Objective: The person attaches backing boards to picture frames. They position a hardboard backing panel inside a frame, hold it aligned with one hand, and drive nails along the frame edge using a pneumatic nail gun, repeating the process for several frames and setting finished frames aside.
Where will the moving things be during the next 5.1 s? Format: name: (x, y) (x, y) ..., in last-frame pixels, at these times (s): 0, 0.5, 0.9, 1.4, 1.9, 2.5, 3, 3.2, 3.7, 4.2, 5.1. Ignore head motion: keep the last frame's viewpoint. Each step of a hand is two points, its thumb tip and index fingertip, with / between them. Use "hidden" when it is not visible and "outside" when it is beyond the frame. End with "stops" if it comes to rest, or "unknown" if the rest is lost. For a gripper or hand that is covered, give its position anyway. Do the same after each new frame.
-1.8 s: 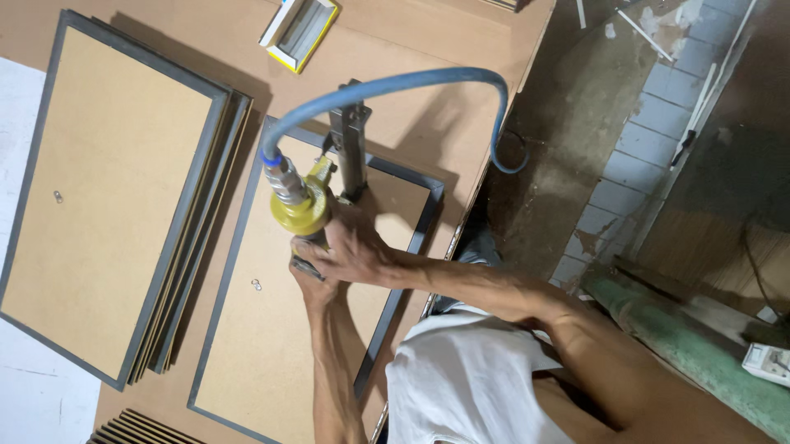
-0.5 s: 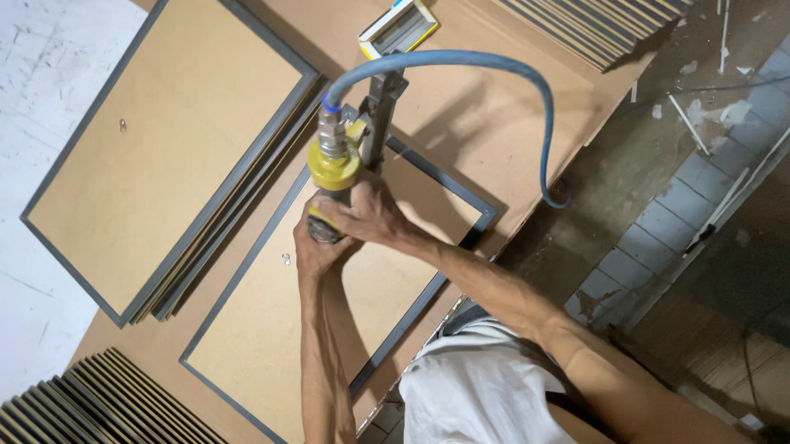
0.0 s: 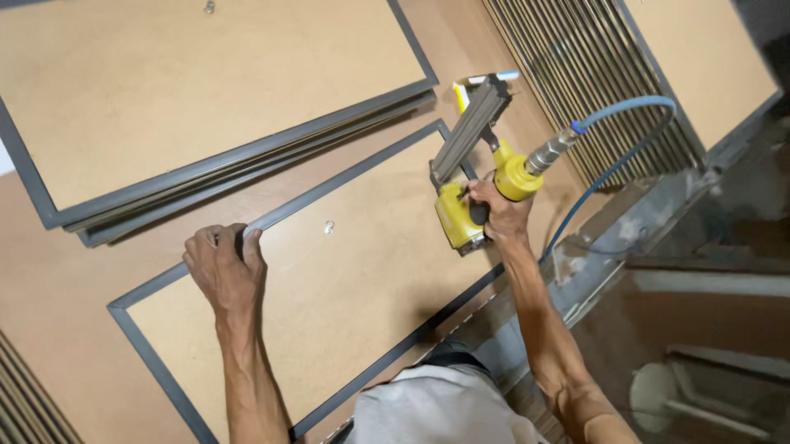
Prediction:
yellow pneumatic nail gun with blue hose: (481, 185) (483, 155) (482, 152) (412, 201) (397, 197) (318, 244) (298, 243) (304, 240) (209, 238) (190, 237) (233, 332)
dark picture frame with hardboard backing: (333, 284) (336, 285) (335, 287) (310, 280) (302, 283) (280, 305) (280, 304) (277, 306) (241, 341) (222, 365) (208, 416)
left hand: (256, 232)/(240, 226) (284, 242)/(256, 240) (286, 241)/(258, 242) (280, 230)/(254, 235) (281, 226)/(254, 233) (231, 254)/(210, 250) (243, 244)/(225, 243) (238, 246)/(214, 240) (243, 411)/(205, 410) (235, 409)/(211, 406) (233, 399)/(213, 390)
right hand: (474, 182)/(484, 184) (490, 155)/(495, 157) (491, 154)/(493, 152) (425, 215)/(428, 210) (406, 211)/(412, 208) (334, 259)/(330, 251) (314, 258)/(311, 251) (325, 263)/(322, 250) (239, 250)/(245, 239) (221, 246)/(218, 244) (266, 352)/(271, 343)

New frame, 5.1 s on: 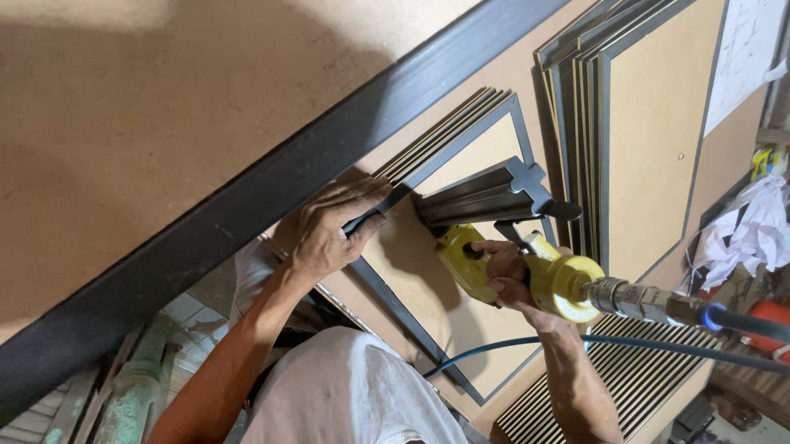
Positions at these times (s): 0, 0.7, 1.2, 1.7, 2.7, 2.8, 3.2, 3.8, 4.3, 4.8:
yellow pneumatic nail gun with blue hose: (506, 249) (508, 344) (498, 346) (501, 345) (516, 396) (517, 395) (520, 396) (535, 421) (535, 420) (570, 438)
dark picture frame with hardboard backing: (475, 265) (476, 274) (480, 262) (480, 256) (477, 280) (478, 279) (478, 278) (496, 321) (496, 319) (511, 355)
left hand: (380, 214)/(384, 190) (382, 291)/(412, 250) (388, 307)/(412, 256) (388, 309)/(415, 257) (410, 338)/(437, 289) (412, 339)/(437, 289) (407, 334)/(435, 287) (423, 343)/(441, 336) (425, 336)/(442, 332) (445, 371)/(457, 364)
right hand: (492, 283)/(502, 288) (509, 364)/(521, 363) (505, 379)/(508, 370) (511, 386)/(511, 371) (529, 432)/(526, 410) (528, 432)/(526, 417) (528, 431)/(527, 417) outside outside/(545, 442) outside

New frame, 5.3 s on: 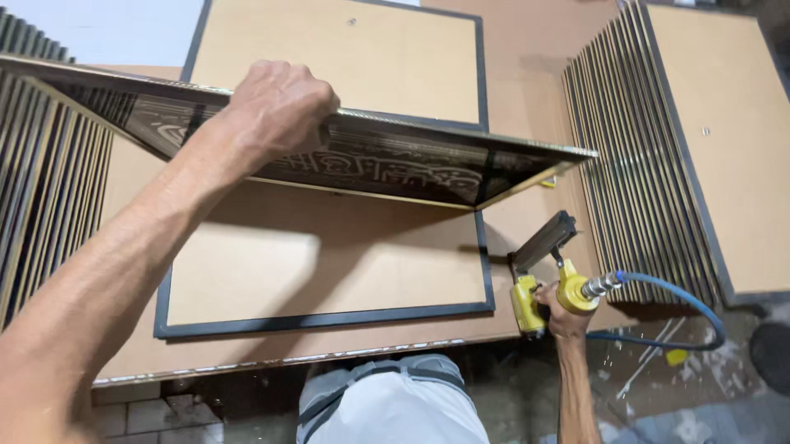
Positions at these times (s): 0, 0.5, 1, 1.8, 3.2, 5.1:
yellow pneumatic nail gun with blue hose: (549, 281) (554, 296) (555, 309) (482, 287) (431, 213) (455, 235)
dark picture frame with hardboard backing: (327, 146) (356, 5) (366, 58) (354, 73) stops
left hand: (313, 112)/(309, 122) (337, 0)/(338, 8) (355, 123)/(341, 98) (423, 325)/(438, 270) (384, 248)/(397, 224) (285, 173)/(276, 160)
right hand: (544, 292)/(551, 292) (546, 296)/(549, 299) (538, 311)/(545, 313) (461, 280)/(470, 274) (407, 216)/(420, 217) (442, 244)/(450, 239)

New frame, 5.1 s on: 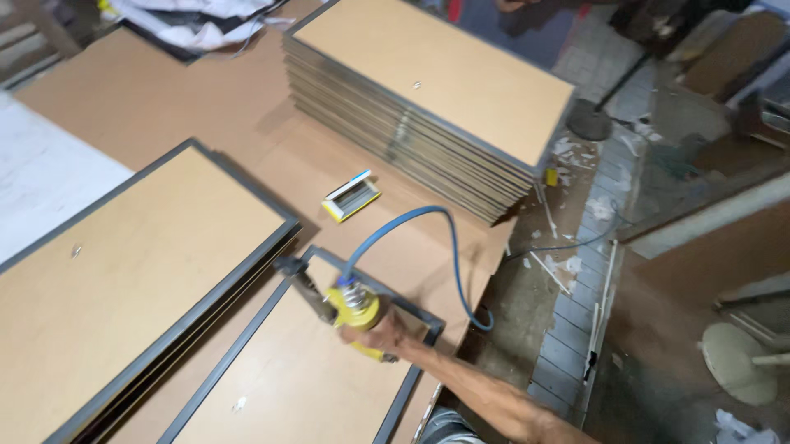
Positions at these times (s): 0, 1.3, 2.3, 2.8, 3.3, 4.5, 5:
yellow pneumatic nail gun with blue hose: (346, 311) (360, 289) (362, 285) (363, 288) (359, 286) (298, 362) (298, 395)
dark picture frame with hardboard backing: (284, 395) outside outside outside outside outside outside
left hand: (154, 428)/(131, 429) (256, 391)/(244, 404) (263, 392)/(252, 403) (265, 391)/(258, 399) (264, 395)/(253, 398) outside outside
right hand: (344, 329)/(345, 317) (368, 293)/(370, 288) (374, 291)/(377, 286) (374, 291)/(378, 289) (368, 289)/(370, 279) (311, 371)/(315, 369) (310, 402)/(308, 390)

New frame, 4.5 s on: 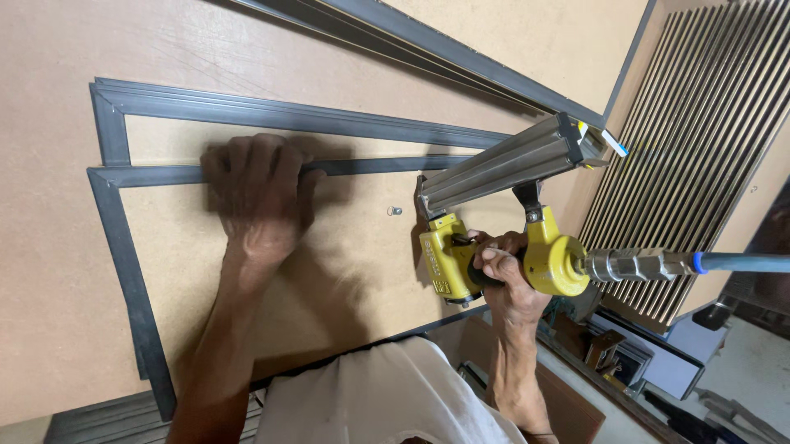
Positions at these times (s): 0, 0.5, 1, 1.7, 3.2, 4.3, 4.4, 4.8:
yellow pneumatic nail gun with blue hose: (491, 232) (458, 247) (369, 229) (362, 238) (282, 140) (286, 287) (289, 284) (339, 252)
dark picture frame with hardboard backing: (352, 261) (360, 265) (338, 266) (343, 265) (295, 288) (285, 313) (285, 312) (302, 288)
left hand: (324, 167)/(299, 161) (335, 162)/(313, 146) (233, 161)/(208, 145) (252, 162)/(227, 149) (202, 316)/(167, 304) (197, 305)/(157, 300) (196, 305)/(156, 301) (205, 290)/(170, 281)
right hand: (499, 258)/(496, 256) (464, 267)/(470, 257) (382, 253)/(391, 234) (370, 275)/(382, 255) (311, 173)/(312, 175) (309, 325)/(324, 320) (311, 321)/(329, 316) (361, 286)/(377, 279)

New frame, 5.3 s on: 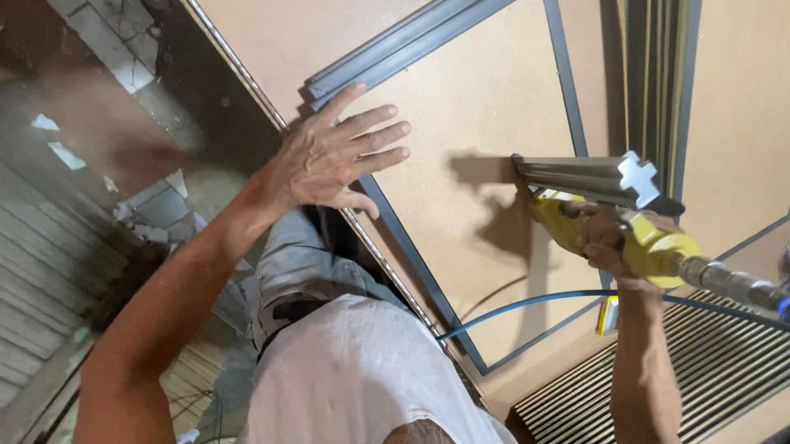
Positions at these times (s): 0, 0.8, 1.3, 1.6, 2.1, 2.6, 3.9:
yellow pneumatic nail gun with blue hose: (599, 222) (498, 264) (511, 281) (520, 339) (526, 336) (568, 327) (569, 323)
dark picture frame with hardboard backing: (488, 185) (486, 161) (474, 166) (476, 197) (480, 198) (501, 166) (540, 172)
left hand: (374, 223)/(405, 155) (380, 231)/(416, 163) (378, 228)/(415, 156) (416, 246)/(442, 222) (408, 251)/(437, 234) (437, 255)/(466, 221) (452, 230)/(481, 202)
right hand: (586, 247)/(599, 252) (504, 303)/(503, 288) (519, 324)/(524, 310) (530, 372)/(538, 359) (535, 367)/(535, 351) (556, 344)/(572, 347) (561, 353)/(560, 348)

